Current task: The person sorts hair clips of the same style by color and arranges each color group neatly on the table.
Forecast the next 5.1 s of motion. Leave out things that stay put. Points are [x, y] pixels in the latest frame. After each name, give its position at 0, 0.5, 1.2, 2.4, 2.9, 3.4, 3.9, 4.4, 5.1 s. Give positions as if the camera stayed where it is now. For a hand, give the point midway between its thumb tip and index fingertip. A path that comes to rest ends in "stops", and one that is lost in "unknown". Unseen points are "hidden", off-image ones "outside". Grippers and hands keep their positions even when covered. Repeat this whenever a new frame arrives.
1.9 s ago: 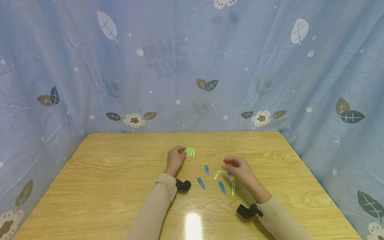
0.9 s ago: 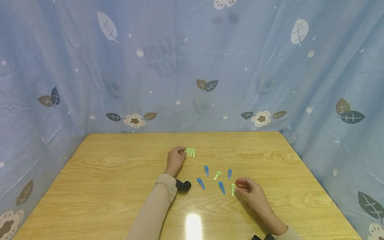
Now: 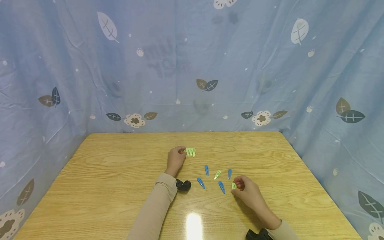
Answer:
light green snap hair clip: [233, 187] [234, 185] [230, 178] [204, 155] [198, 152] stops
right hand: [235, 188] [236, 189] [231, 179] [205, 154] [200, 151] [199, 151] [199, 152] [199, 152] [209, 159]

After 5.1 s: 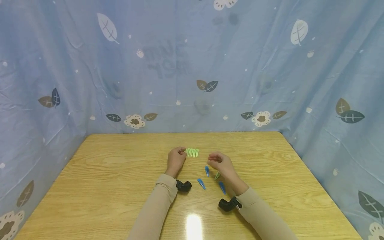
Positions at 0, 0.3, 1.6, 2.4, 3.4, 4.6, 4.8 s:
light green snap hair clip: [217, 176] [217, 176] [217, 175] [218, 173] [215, 169] [205, 153] [203, 152]
right hand: [210, 160] [215, 165] [219, 175] [220, 176] [217, 171] [207, 153] [204, 152]

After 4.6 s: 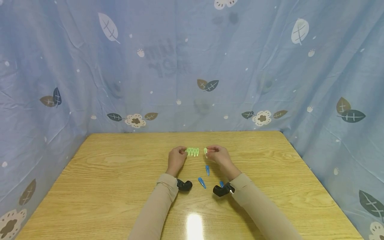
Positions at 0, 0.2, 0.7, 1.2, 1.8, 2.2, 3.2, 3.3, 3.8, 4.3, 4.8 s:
left hand: [188, 151] [188, 151] [188, 151] [188, 151] [188, 150] [189, 151] [201, 168] [203, 170] [203, 180] [203, 183] [204, 183]
right hand: [207, 152] [205, 151] [203, 152] [202, 152] [202, 152] [203, 151] [223, 162] [226, 164] [236, 170] [234, 172] [233, 172]

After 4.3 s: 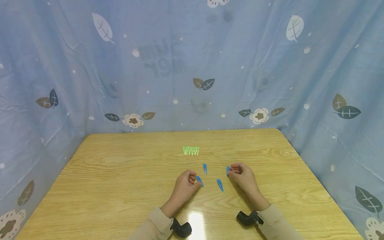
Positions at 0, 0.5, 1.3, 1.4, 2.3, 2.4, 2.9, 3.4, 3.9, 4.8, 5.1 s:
blue snap hair clip: [199, 180] [199, 179] [197, 178] [197, 178] [197, 176] [197, 175] [191, 167] [184, 161] stops
left hand: [200, 181] [201, 182] [198, 181] [198, 180] [197, 177] [197, 177] [191, 169] [184, 160] stops

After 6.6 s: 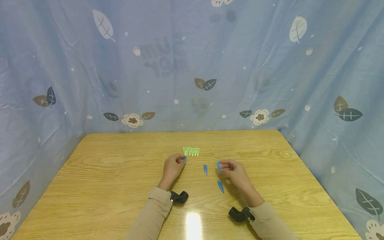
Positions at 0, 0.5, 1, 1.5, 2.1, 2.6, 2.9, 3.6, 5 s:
blue snap hair clip: [219, 166] [204, 164] [192, 162] [188, 159] stops
right hand: [220, 167] [205, 165] [193, 162] [191, 161] [190, 160] [190, 160] [190, 160] [205, 163] [222, 185]

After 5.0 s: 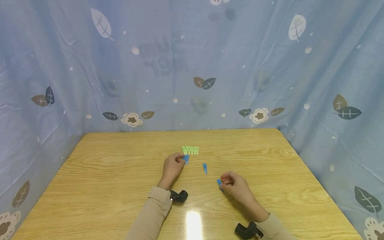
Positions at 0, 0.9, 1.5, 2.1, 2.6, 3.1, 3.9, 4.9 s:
blue snap hair clip: [220, 183] [220, 183] [218, 180] [213, 174] [202, 165] [195, 162] [190, 158] [190, 159]
right hand: [222, 184] [221, 184] [220, 181] [214, 174] [203, 165] [196, 161] [194, 159] [192, 158]

